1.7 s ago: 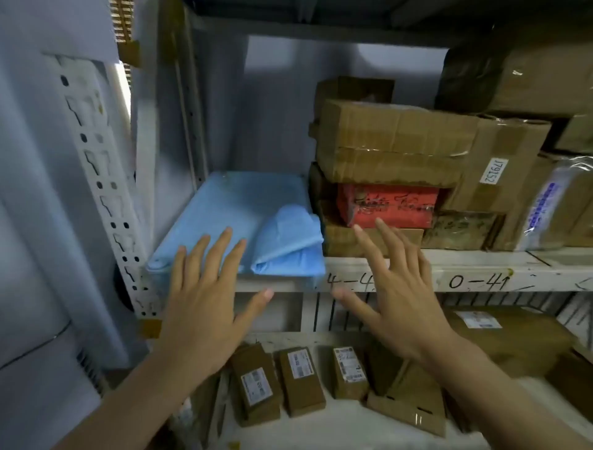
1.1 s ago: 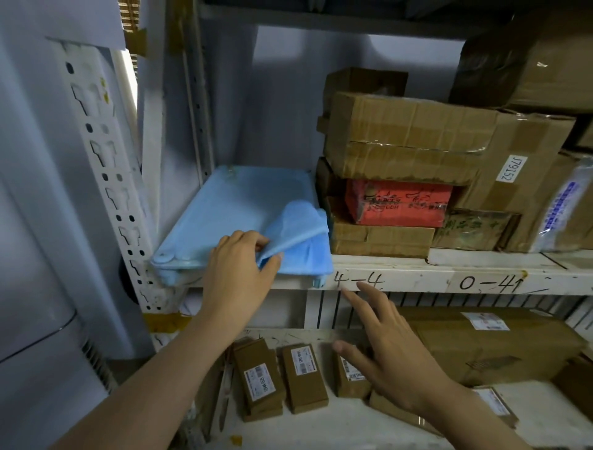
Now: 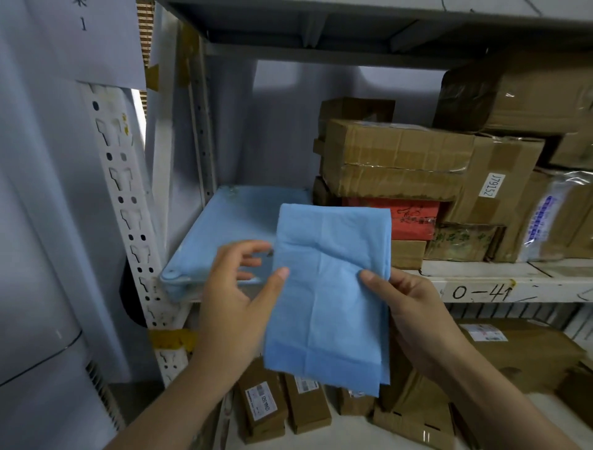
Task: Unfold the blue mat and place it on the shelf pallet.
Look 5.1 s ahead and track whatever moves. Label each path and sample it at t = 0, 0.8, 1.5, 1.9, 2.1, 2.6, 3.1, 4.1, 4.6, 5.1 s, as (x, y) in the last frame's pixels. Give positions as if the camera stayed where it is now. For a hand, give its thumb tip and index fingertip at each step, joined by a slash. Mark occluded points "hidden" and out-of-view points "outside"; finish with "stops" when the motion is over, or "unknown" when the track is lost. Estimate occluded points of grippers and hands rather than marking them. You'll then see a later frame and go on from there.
blue and white mat: (329, 295) (358, 305) (388, 333) (405, 379) (431, 368) (466, 370) (435, 375) (379, 383) (369, 408) (374, 413)
left hand: (287, 268)/(272, 245) (353, 279)/(356, 282) (359, 254)/(376, 266) (417, 300)/(423, 275) (474, 341)/(439, 274) (526, 430)/(452, 280) (434, 348)/(428, 332) (372, 283)/(379, 295) (408, 291)/(410, 311) (390, 296)/(417, 314)
right hand: (362, 273)/(349, 274) (366, 283)/(383, 258) (356, 363)/(373, 258) (416, 299)/(401, 262) (436, 312)/(414, 303) (481, 311)/(455, 314) (461, 321)/(441, 322) (372, 393)/(392, 369) (387, 359)/(390, 371) (383, 346)/(380, 354)

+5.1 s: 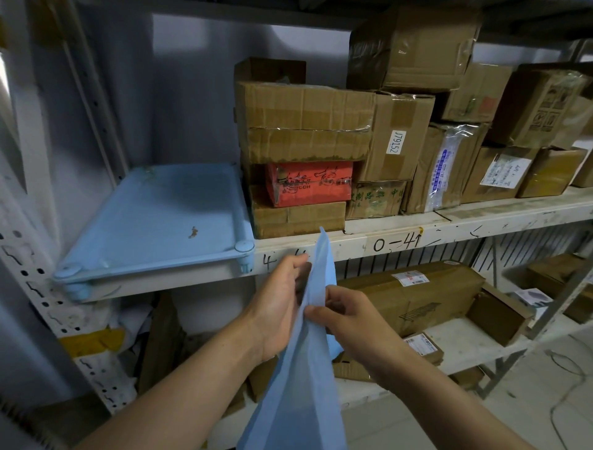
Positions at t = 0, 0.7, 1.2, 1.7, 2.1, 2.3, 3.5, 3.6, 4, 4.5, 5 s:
blue and white mat: (301, 366) (328, 370) (337, 389) (348, 371) (366, 383) (362, 397) (310, 382) (312, 371) (303, 362) (297, 370) (305, 392)
left hand: (308, 256)/(336, 270) (299, 315)/(318, 310) (257, 317)/(260, 326) (281, 339)/(289, 297) (306, 315)/(310, 323) (300, 322)/(298, 334) (310, 280)/(315, 289) (307, 272)/(313, 281) (304, 264)/(310, 272) (268, 275)/(273, 279) (205, 335)/(199, 339)
right hand: (306, 304)/(306, 312) (344, 285)/(340, 295) (405, 291)/(390, 292) (363, 279)/(364, 290) (360, 313)/(362, 296) (389, 316)/(393, 318) (412, 353)/(432, 350) (417, 373)/(442, 369) (399, 411)/(408, 414) (413, 364)/(418, 368) (409, 325)/(422, 324)

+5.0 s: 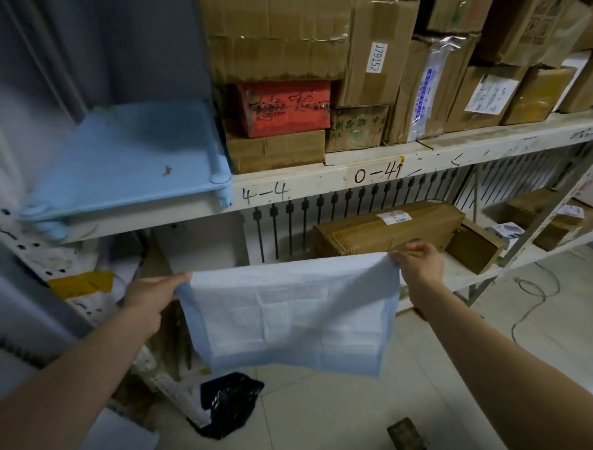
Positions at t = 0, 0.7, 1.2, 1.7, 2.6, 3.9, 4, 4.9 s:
blue and white mat: (292, 314) (267, 289) (266, 287) (322, 293) (270, 305) (300, 262) (302, 258) (277, 300)
left hand: (192, 271)/(187, 276) (158, 256)/(152, 266) (146, 261)/(144, 268) (296, 282)/(280, 244) (226, 243)/(230, 238) (233, 274)/(236, 274) (227, 271)/(231, 274) (214, 252)/(201, 254)
right hand: (388, 251)/(400, 249) (360, 229)/(363, 236) (351, 234)/(356, 231) (288, 249)/(301, 246) (314, 254)/(318, 247) (325, 159)/(327, 172) (343, 153)/(342, 165) (274, 242)/(281, 254)

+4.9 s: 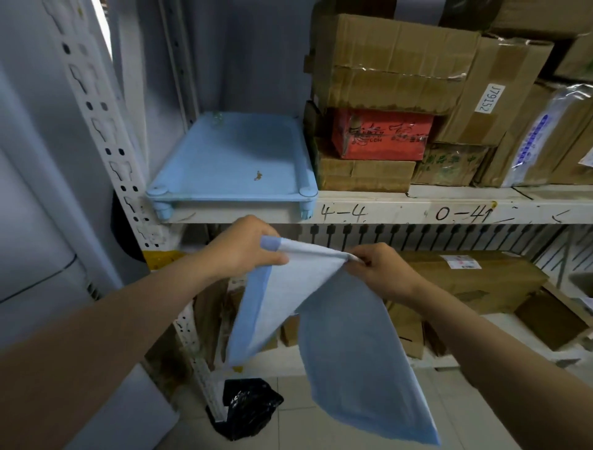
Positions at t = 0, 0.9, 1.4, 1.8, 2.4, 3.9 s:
blue and white mat: (338, 320) (314, 288) (269, 237) (239, 187) (244, 195) (247, 180)
left hand: (289, 259)/(277, 258) (237, 266)/(225, 274) (186, 158)/(179, 177) (153, 57)/(154, 59) (214, 123)/(192, 98) (253, 159)/(239, 146)
right hand: (344, 262)/(349, 275) (359, 222)/(360, 243) (360, 177)/(352, 182) (317, 100)/(313, 100) (250, 130)/(267, 120) (251, 156)/(258, 149)

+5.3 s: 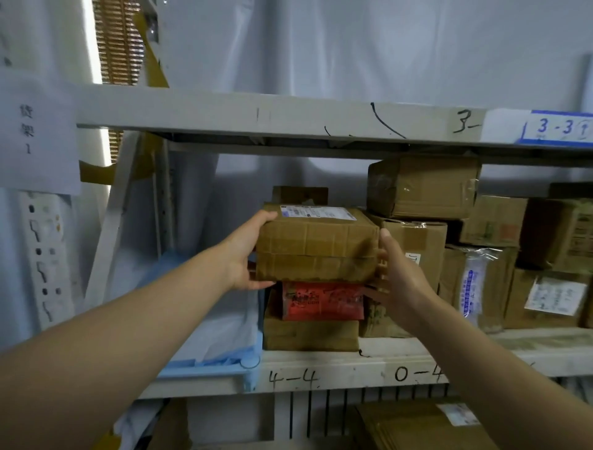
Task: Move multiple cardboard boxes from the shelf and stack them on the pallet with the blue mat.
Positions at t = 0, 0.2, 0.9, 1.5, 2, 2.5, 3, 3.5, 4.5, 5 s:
large taped cardboard box: (318, 244) (313, 235) (216, 232) (197, 247) (207, 257) (206, 258) (211, 263) (200, 261) (188, 255) (200, 258)
red box: (322, 302) (322, 302) (322, 302) (322, 302) (310, 288) (290, 285) (280, 275) (219, 259) (183, 308) (183, 313)
left hand: (283, 215)/(283, 237) (268, 212)/(270, 229) (150, 251)/(201, 271) (140, 224)/(157, 244) (159, 235)/(179, 251) (163, 233)/(179, 252) (165, 239)/(174, 262) (188, 236)/(158, 252) (163, 251)/(165, 260) (178, 239)/(177, 257)
right hand: (382, 230)/(361, 247) (384, 222)/(361, 243) (322, 231)/(303, 248) (282, 238)/(299, 225) (298, 256)/(337, 254) (253, 268)/(307, 248) (262, 260)/(300, 247) (215, 236)/(246, 233) (214, 276)/(216, 300) (231, 256)/(234, 263)

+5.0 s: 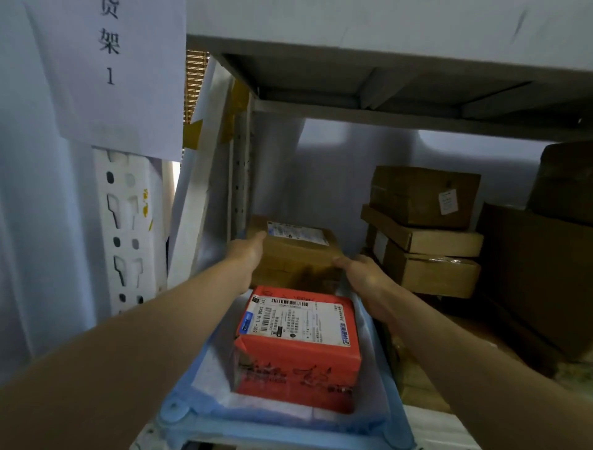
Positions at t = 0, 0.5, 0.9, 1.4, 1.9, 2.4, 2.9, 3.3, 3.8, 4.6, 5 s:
large taped cardboard box: (295, 255) (296, 258) (317, 272) stops
flat cardboard box with shipping label: (445, 362) (445, 362) (445, 362) (463, 370) (476, 361) (481, 316) (356, 240) (304, 221) stops
small dark cardboard box with white sticker: (425, 197) (425, 197) (425, 197) (425, 197) (425, 197) (425, 197) (425, 197) (425, 197) (425, 197) (430, 200) (435, 180)
left hand: (267, 227)/(257, 246) (265, 245)/(262, 257) (346, 240)/(332, 226) (438, 354)/(435, 365) (430, 325)/(422, 334) (440, 286)/(410, 275) (311, 206)/(300, 227) (247, 233)/(253, 243) (284, 228)/(270, 235) (417, 158)/(426, 182) (437, 123)/(415, 160)
right hand: (334, 257)/(335, 265) (332, 261)/(340, 265) (417, 290)/(417, 264) (521, 386)/(523, 382) (546, 345)/(545, 360) (563, 328)/(544, 328) (413, 244)/(408, 250) (340, 207)/(350, 222) (360, 207)/(367, 197) (459, 164)/(450, 191) (466, 153)/(454, 170)

